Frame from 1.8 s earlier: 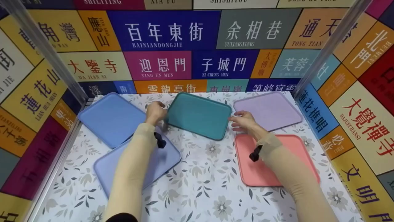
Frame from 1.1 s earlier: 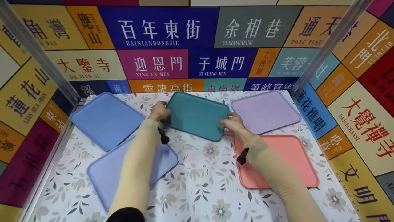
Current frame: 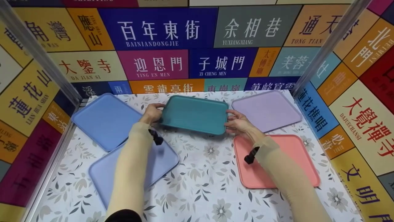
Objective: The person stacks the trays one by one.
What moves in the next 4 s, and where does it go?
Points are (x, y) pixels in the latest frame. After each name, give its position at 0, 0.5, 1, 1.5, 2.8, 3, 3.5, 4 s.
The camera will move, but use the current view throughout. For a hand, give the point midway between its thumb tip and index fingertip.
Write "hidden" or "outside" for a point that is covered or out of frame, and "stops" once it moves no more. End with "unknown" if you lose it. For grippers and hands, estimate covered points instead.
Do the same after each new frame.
teal tray: (195, 115) (195, 110) (196, 106) (196, 110) (197, 116) (199, 118) (200, 122) (197, 115)
left hand: (167, 107) (166, 104) (168, 107) (182, 115) (179, 115) (179, 115) (177, 114) (176, 104)
right hand: (229, 114) (231, 111) (230, 110) (230, 112) (234, 109) (232, 108) (227, 112) (223, 109)

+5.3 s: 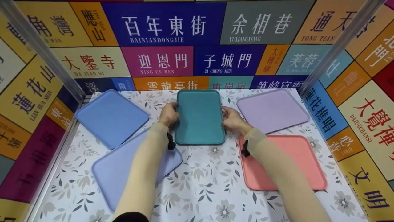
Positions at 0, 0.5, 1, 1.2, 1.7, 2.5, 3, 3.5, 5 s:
teal tray: (199, 117) (202, 117) (208, 121) stops
light periwinkle tray: (137, 165) (137, 165) (137, 165) (137, 165) (137, 165) (137, 165) (137, 168) (137, 168) (144, 147)
left hand: (181, 107) (183, 108) (174, 113) (164, 118) (141, 133) (107, 150) (99, 158) (98, 164) (107, 139)
right hand: (226, 113) (226, 113) (221, 114) (217, 115) (204, 123) (187, 142) (182, 149) (182, 149) (190, 131)

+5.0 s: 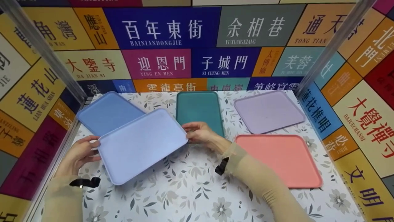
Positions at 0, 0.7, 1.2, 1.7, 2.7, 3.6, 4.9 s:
light periwinkle tray: (142, 146) (151, 117) (156, 114) (161, 114) (167, 114) (189, 111) (199, 115)
left hand: (107, 138) (118, 121) (125, 122) (131, 123) (148, 105) (170, 105) (180, 112)
right hand: (188, 130) (189, 112) (182, 117) (185, 116) (197, 114) (216, 107) (224, 113)

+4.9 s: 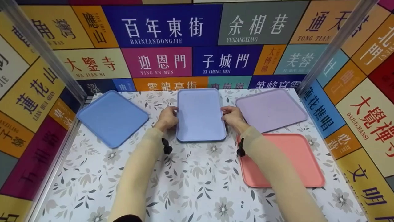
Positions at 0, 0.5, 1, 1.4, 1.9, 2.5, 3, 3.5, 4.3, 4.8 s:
coral pink tray: (280, 160) (280, 160) (280, 160) (280, 160) (280, 160) (280, 160) (279, 160) (278, 158) (274, 149) (259, 136)
left hand: (181, 111) (182, 113) (190, 112) (208, 114) (228, 129) (239, 140) (242, 144) (244, 140) (240, 133) (226, 121)
right hand: (225, 112) (225, 114) (227, 115) (236, 117) (260, 122) (290, 129) (307, 138) (307, 141) (303, 134) (291, 121)

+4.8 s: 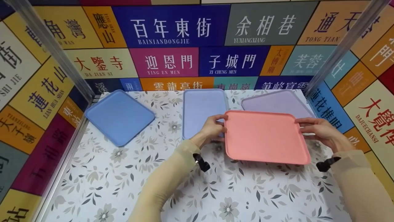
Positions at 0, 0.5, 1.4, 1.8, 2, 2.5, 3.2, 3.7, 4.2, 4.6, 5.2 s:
coral pink tray: (265, 137) (252, 125) (228, 99) (226, 100) (226, 101) (223, 104) (211, 110) (209, 108) (207, 113) stops
left hand: (232, 121) (217, 114) (198, 105) (197, 106) (197, 107) (197, 104) (193, 100) (190, 101) (188, 108) stops
right hand: (297, 122) (282, 111) (257, 101) (248, 107) (246, 109) (247, 107) (239, 105) (235, 101) (231, 106) (231, 108) (230, 111)

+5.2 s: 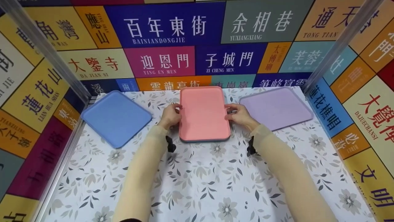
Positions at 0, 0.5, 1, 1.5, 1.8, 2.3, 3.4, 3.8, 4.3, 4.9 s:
blue tray: (116, 118) (116, 118) (116, 118) (116, 118) (117, 118) (116, 117) (117, 118) (117, 117) (123, 113) (139, 110)
left hand: (186, 108) (169, 110) (132, 111) (102, 115) (97, 117) (97, 120) (100, 125) (99, 122) (104, 117) (117, 110)
right hand: (228, 110) (227, 104) (197, 102) (167, 103) (156, 107) (151, 112) (153, 112) (153, 113) (160, 110) (175, 105)

